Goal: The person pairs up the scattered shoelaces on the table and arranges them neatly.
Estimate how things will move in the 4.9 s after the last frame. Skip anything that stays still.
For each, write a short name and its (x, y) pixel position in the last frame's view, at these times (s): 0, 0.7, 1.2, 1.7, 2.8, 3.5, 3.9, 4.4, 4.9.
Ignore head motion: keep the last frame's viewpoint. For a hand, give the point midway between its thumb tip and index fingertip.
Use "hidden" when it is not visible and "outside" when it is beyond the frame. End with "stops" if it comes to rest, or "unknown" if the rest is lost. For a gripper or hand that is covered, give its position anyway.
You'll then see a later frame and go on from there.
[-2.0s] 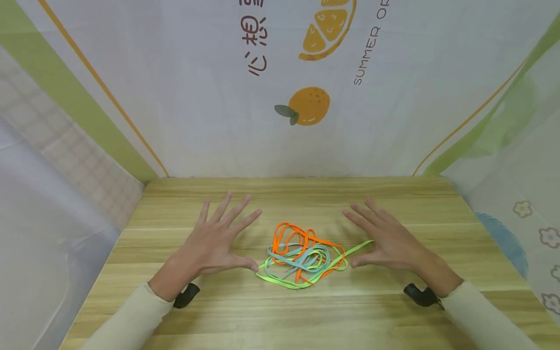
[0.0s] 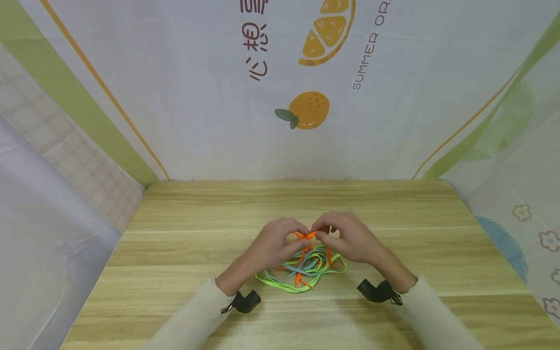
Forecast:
orange shoelace: (306, 235) (302, 227) (298, 222) (303, 216) (314, 205) (314, 204) (314, 199) (311, 194) (307, 191)
left hand: (307, 241) (294, 234) (279, 229) (269, 228) (225, 214) (200, 207) (200, 201) (205, 194) (207, 191)
right hand: (310, 236) (325, 223) (350, 216) (377, 202) (417, 200) (417, 203) (418, 199) (409, 194) (399, 191)

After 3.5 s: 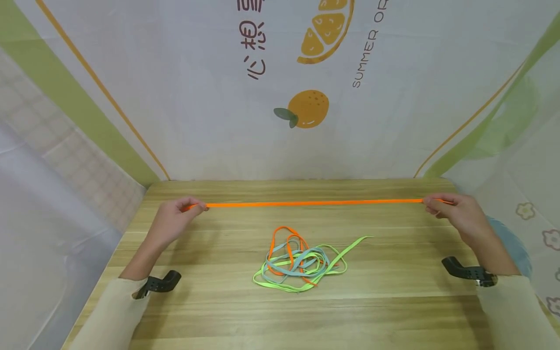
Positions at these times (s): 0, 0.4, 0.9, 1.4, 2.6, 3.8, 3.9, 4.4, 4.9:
orange shoelace: (314, 203) (314, 199) (311, 193) (307, 191) (303, 196) stops
left hand: (200, 207) (199, 201) (205, 194) (207, 191) (209, 195) (206, 195) (209, 194) (239, 201) (274, 230)
right hand: (418, 202) (419, 198) (411, 193) (400, 190) (388, 195) (393, 198) (389, 197) (365, 201) (326, 218)

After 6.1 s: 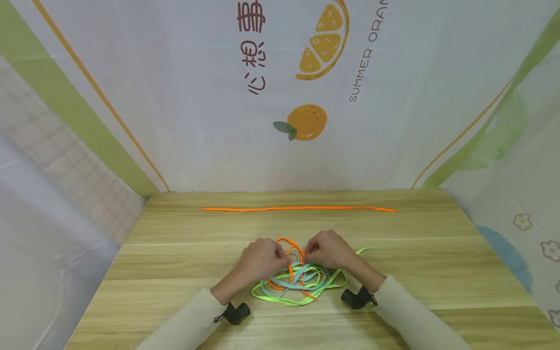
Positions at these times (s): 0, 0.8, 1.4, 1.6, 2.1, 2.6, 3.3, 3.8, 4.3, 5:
orange shoelace: (294, 245) (295, 237) (294, 234) (293, 232) (295, 228) (305, 226) (320, 220) (318, 220) (314, 218) (310, 216)
left hand: (283, 264) (286, 248) (277, 240) (272, 237) (261, 234) (254, 234) (226, 222) (214, 221) (208, 219) (207, 216)
right hand: (301, 261) (304, 242) (316, 234) (328, 231) (365, 222) (394, 217) (416, 219) (417, 220) (414, 220) (407, 216)

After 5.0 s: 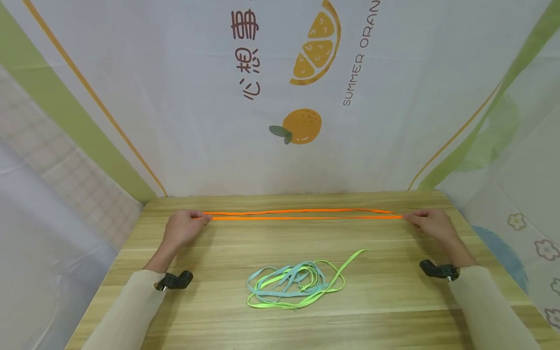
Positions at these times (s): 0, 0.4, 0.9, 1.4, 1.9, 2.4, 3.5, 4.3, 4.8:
left hand: (204, 220) (204, 219) (204, 218) (205, 218) (204, 218) (205, 218) (195, 215) (246, 227) (277, 254)
right hand: (404, 217) (398, 216) (395, 214) (390, 214) (388, 214) (386, 215) (389, 216) (342, 226) (314, 245)

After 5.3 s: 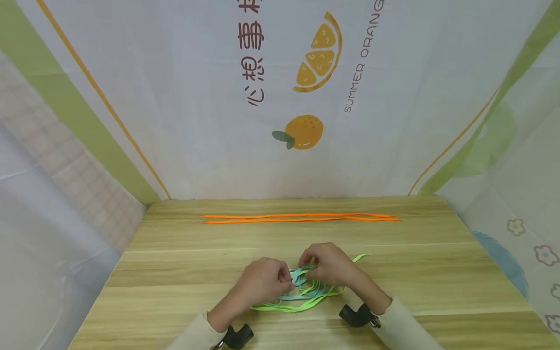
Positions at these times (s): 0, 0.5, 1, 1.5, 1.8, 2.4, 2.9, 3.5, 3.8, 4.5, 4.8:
light blue shoelace: (295, 278) (295, 278) (295, 279) (295, 279) (297, 277) (295, 263) (298, 248) (298, 240) (298, 239) (302, 233) (305, 227)
left hand: (286, 289) (287, 293) (288, 295) (287, 290) (286, 287) (282, 270) (275, 253) (262, 248) (261, 249) (261, 242) (255, 235)
right hand: (300, 274) (299, 279) (301, 280) (300, 283) (296, 279) (295, 268) (313, 252) (334, 241) (346, 234) (369, 220) (378, 218)

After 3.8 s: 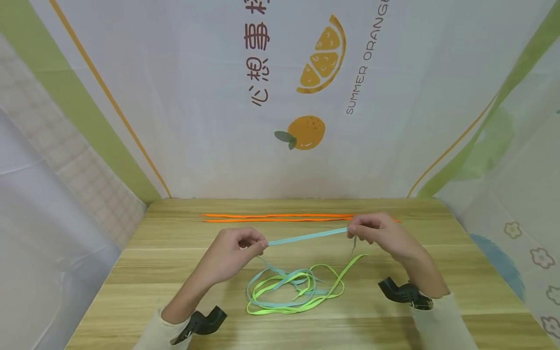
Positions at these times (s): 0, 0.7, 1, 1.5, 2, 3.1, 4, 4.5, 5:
light blue shoelace: (299, 238) (303, 232) (307, 226) (309, 218) (311, 215) (307, 220) (303, 234) stops
left hand: (263, 247) (263, 240) (257, 234) (243, 223) (230, 216) (211, 220) (202, 235) stops
right hand: (347, 234) (370, 220) (378, 219) (390, 215) (392, 217) (397, 223) (397, 235) (393, 238) (390, 238)

